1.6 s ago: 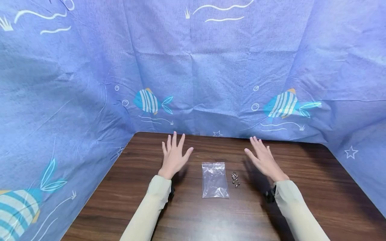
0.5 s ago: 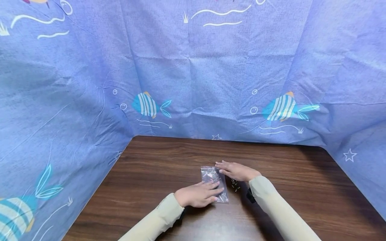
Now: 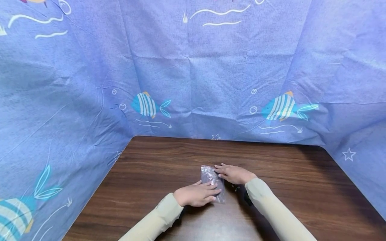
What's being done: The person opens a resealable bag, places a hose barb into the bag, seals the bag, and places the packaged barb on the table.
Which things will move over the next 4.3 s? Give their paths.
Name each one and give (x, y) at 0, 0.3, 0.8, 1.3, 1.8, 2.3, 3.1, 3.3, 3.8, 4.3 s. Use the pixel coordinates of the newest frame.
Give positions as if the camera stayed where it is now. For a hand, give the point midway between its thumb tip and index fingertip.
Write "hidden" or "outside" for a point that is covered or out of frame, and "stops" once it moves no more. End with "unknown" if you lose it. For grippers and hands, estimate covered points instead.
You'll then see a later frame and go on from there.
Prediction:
clear resealable plastic bag: (213, 183) (210, 181) (205, 177) (202, 173) (201, 173) (201, 172) (201, 173) (200, 173) stops
left hand: (218, 197) (216, 195) (209, 189) (203, 184) (200, 180) (201, 179) (210, 167) (209, 167) (211, 172) (213, 174)
right hand: (218, 174) (218, 175) (220, 176) (220, 179) (217, 183) (216, 182) (220, 168) (218, 170) (215, 173) (212, 173)

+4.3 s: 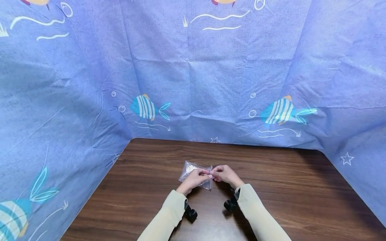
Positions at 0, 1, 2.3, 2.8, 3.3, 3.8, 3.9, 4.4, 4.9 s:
clear resealable plastic bag: (197, 175) (196, 175) (196, 174) (199, 174) (201, 175) (201, 177) (202, 177) (204, 177) (206, 178)
left hand: (211, 177) (208, 179) (207, 177) (205, 175) (200, 173) (198, 174) (198, 174) (201, 174) (209, 170)
right hand: (211, 176) (210, 176) (211, 176) (213, 176) (216, 174) stops

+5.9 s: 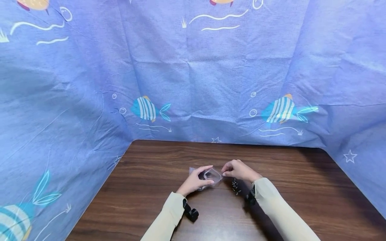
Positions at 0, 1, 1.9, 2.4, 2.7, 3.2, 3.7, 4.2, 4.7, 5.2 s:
small metal hose barb: hidden hidden hidden hidden (232, 179) (229, 172) (221, 169) (216, 170) hidden hidden
right hand: (223, 176) (236, 180) (236, 182) (237, 181) (235, 180) (230, 173) (221, 171) (218, 171) stops

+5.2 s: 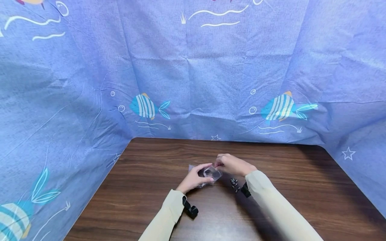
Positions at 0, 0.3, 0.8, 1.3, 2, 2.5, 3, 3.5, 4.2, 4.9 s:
small metal hose barb: hidden hidden hidden hidden hidden hidden (234, 175) (228, 168) (218, 167) hidden
right hand: (217, 170) (223, 173) (235, 178) (238, 182) (240, 183) (238, 182) (236, 177) (232, 170) (221, 170) (216, 171)

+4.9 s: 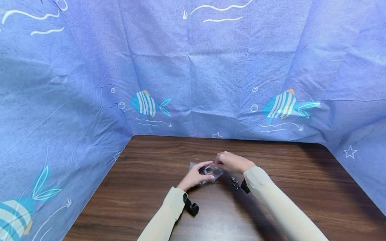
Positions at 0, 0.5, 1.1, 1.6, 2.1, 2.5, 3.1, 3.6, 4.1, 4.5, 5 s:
small metal hose barb: hidden hidden hidden hidden hidden hidden hidden (233, 174) (229, 169) (225, 167) (221, 167)
right hand: (217, 169) (217, 169) (227, 172) (234, 177) (235, 180) (237, 181) (237, 179) (235, 176) (231, 171) (226, 169) (222, 168)

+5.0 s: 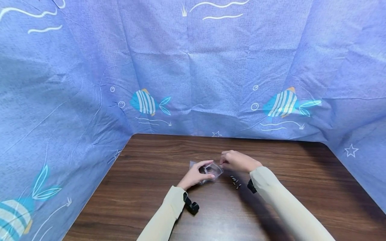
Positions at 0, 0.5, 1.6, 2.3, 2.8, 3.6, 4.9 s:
right hand: (222, 167) (217, 169) (223, 171) (232, 176) stops

